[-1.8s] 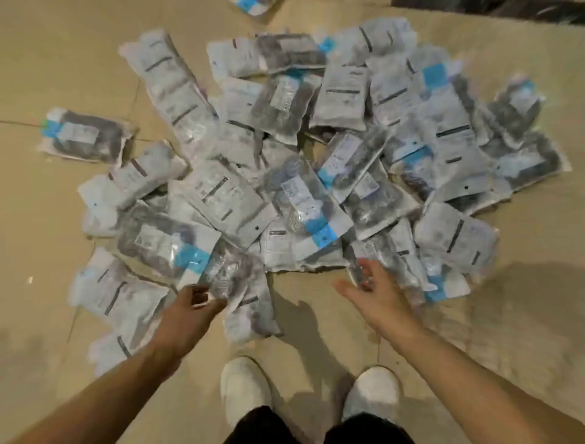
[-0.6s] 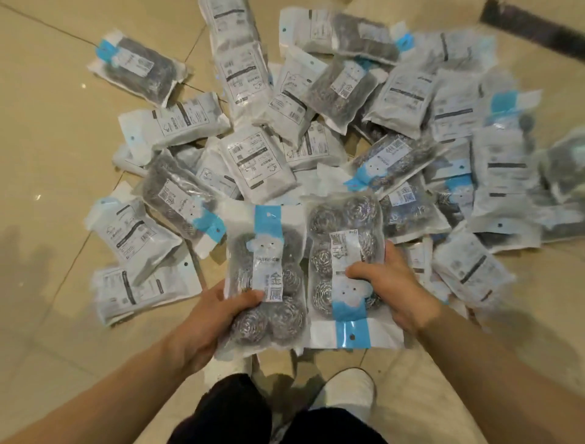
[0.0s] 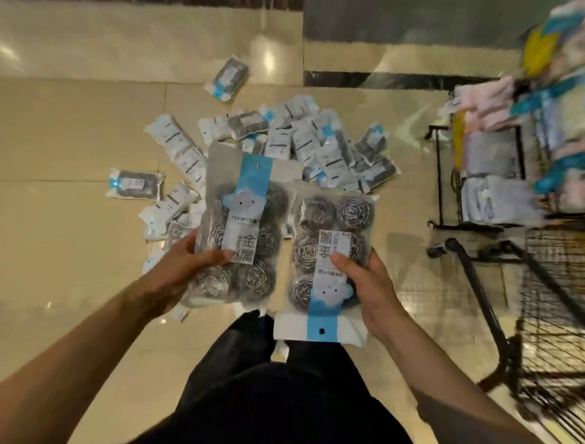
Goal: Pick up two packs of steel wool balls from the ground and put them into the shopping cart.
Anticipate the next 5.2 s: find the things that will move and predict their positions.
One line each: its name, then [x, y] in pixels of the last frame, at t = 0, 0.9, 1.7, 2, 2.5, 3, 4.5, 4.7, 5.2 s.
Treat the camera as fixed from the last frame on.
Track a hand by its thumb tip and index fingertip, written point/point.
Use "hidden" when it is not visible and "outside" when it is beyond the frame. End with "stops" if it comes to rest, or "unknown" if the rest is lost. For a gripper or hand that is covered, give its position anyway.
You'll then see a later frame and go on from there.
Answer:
clear pack of steel wool balls: [240, 229] [420, 237] outside outside outside [571, 255] [564, 251] stops
clear pack of steel wool balls: [329, 261] [499, 376] outside outside outside outside [574, 294] stops
left hand: [230, 260]/[233, 237] [414, 251]/[427, 235] outside outside outside outside outside outside [522, 289]/[499, 277]
right hand: [332, 262]/[337, 245] [518, 382]/[533, 371] outside outside outside outside outside outside outside

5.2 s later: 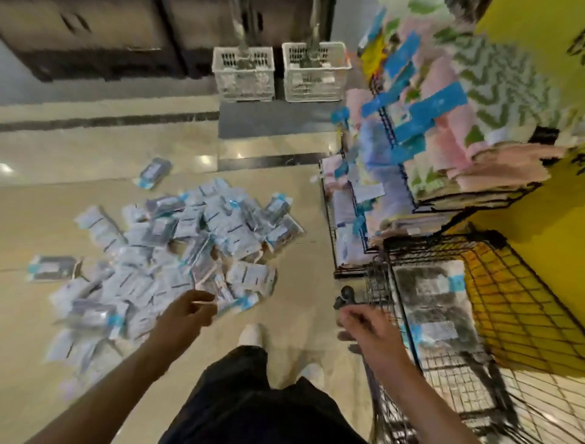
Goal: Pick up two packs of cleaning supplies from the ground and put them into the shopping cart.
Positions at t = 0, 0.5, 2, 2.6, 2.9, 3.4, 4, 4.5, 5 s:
white-backed pack of steel wool: [78, 337] [78, 337] [71, 348] [67, 354] [26, 342] outside outside outside [18, 298]
clear pack of steel wool balls: [93, 317] [93, 317] [94, 318] [92, 320] [70, 307] outside outside outside [30, 410]
left hand: [219, 307]/[217, 301] [14, 407]/[23, 400] [61, 346]/[48, 364] [65, 351]/[64, 352] [21, 347]/[22, 340] outside outside outside outside/[14, 293]
right hand: [342, 312]/[340, 312] [159, 329]/[161, 333] [87, 312]/[98, 297] [87, 319]/[90, 312] [60, 307]/[67, 295] outside outside outside outside/[54, 381]

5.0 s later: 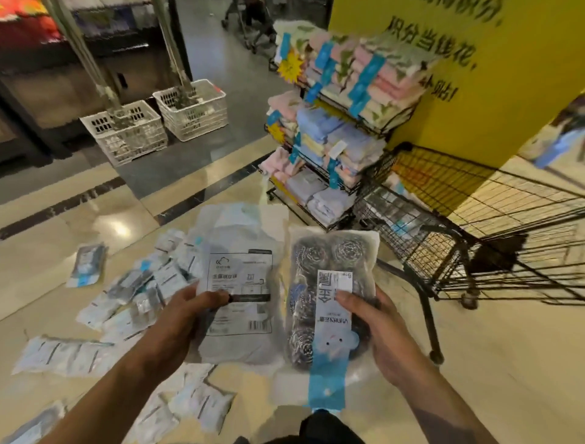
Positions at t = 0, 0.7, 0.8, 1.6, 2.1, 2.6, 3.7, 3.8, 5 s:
white-backed pack of steel wool: [239, 288] [433, 204] [440, 195] [483, 178] [439, 216] [426, 222] stops
clear pack of steel wool balls: [331, 313] [470, 267] [475, 259] [508, 225] [460, 245] [442, 248] stops
left hand: [230, 299]/[234, 287] [430, 207]/[418, 207] [436, 192]/[422, 197] [476, 178]/[471, 176] [431, 216]/[432, 217] [425, 224]/[420, 224] [451, 175]/[444, 173] [451, 171]/[446, 168] [359, 284]/[355, 278]
right hand: [341, 299]/[337, 279] [497, 249]/[492, 241] [501, 239]/[497, 233] [536, 207]/[536, 210] [474, 234]/[478, 233] [455, 237]/[459, 238] [487, 189]/[484, 192] [495, 183]/[491, 186] [423, 220]/[422, 224]

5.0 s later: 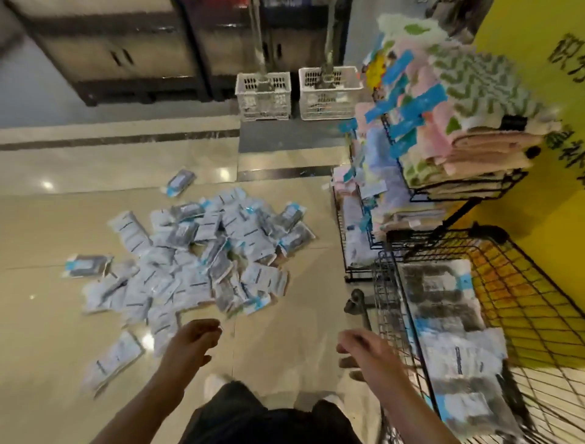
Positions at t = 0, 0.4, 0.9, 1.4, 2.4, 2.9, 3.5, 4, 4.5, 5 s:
white-backed pack of steel wool: [113, 361] [113, 361] [113, 361] [113, 361] [114, 358] [119, 351] [51, 299] outside [31, 201] [44, 268]
white-backed pack of steel wool: [164, 328] [164, 328] [164, 328] [164, 328] [162, 323] [161, 326] [97, 295] [57, 239] [52, 249] [58, 376]
left hand: [216, 336]/[219, 328] [37, 400]/[46, 390] outside outside [108, 353]/[103, 341] [110, 350]/[104, 350] [47, 286]/[50, 288] outside [22, 174]/[49, 193] outside/[86, 262]
right hand: [343, 334]/[340, 337] [169, 316]/[172, 318] [58, 313]/[60, 313] [50, 294]/[53, 295] [150, 322]/[169, 317] [153, 329]/[155, 325] [81, 294]/[90, 289] [36, 237]/[57, 232] [31, 241]/[63, 237] [37, 372]/[73, 374]

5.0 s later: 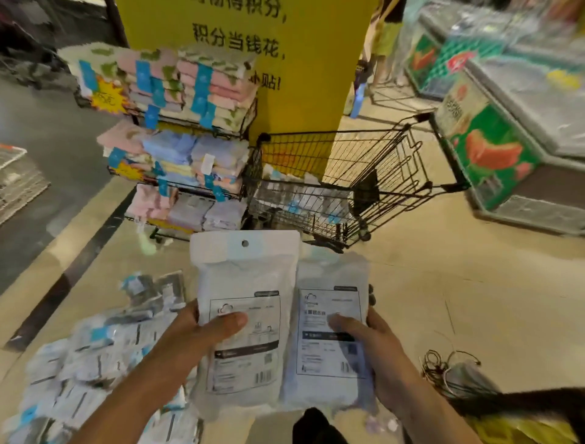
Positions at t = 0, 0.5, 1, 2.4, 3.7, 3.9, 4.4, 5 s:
white-backed pack of steel wool: [243, 322] [335, 224] [330, 161] [314, 183] [313, 189] [313, 189] [313, 189] hidden
white-backed pack of steel wool: [329, 330] [392, 233] [375, 180] [339, 191] [335, 197] [335, 197] [335, 197] hidden
left hand: [250, 325]/[242, 297] [343, 213]/[322, 218] [338, 143]/[321, 163] [315, 177]/[311, 183] [286, 165]/[284, 166] [284, 180]/[283, 178] [302, 245]/[297, 246] outside
right hand: [331, 323]/[332, 303] [394, 233]/[390, 227] [376, 177]/[376, 178] [340, 190]/[342, 189] [335, 152]/[333, 156] [340, 156]/[338, 160] [325, 184]/[324, 188] [316, 305]/[315, 309]

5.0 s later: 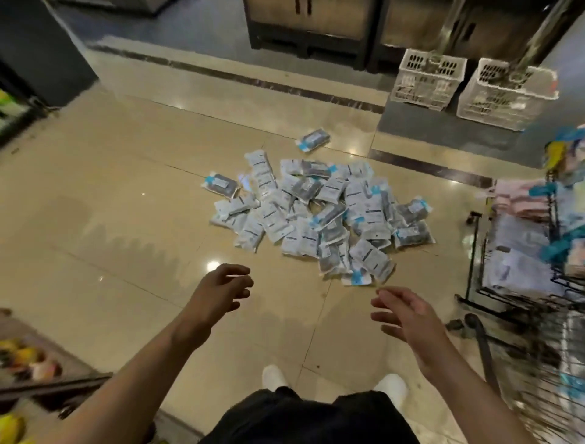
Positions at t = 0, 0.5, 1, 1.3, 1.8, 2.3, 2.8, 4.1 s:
white-backed pack of steel wool: [250, 232] [250, 232] [250, 232] [250, 232] [250, 232] [253, 230] [248, 218] [244, 47]
white-backed pack of steel wool: [274, 222] [274, 222] [274, 222] [274, 222] [274, 222] [273, 221] [271, 218] [275, 87]
left hand: [249, 281]/[252, 275] [177, 281]/[181, 279] [149, 223]/[152, 223] [177, 195]/[180, 198] [234, 211]/[232, 210] [258, 228]/[242, 225] [249, 214]/[242, 219] [235, 37]/[247, 51]
right hand: [383, 294]/[378, 294] [285, 260]/[283, 264] [245, 180]/[246, 184] [251, 170]/[251, 172] [269, 208]/[275, 210] [272, 217]/[286, 213] [269, 212]/[276, 212] [270, 82]/[288, 81]

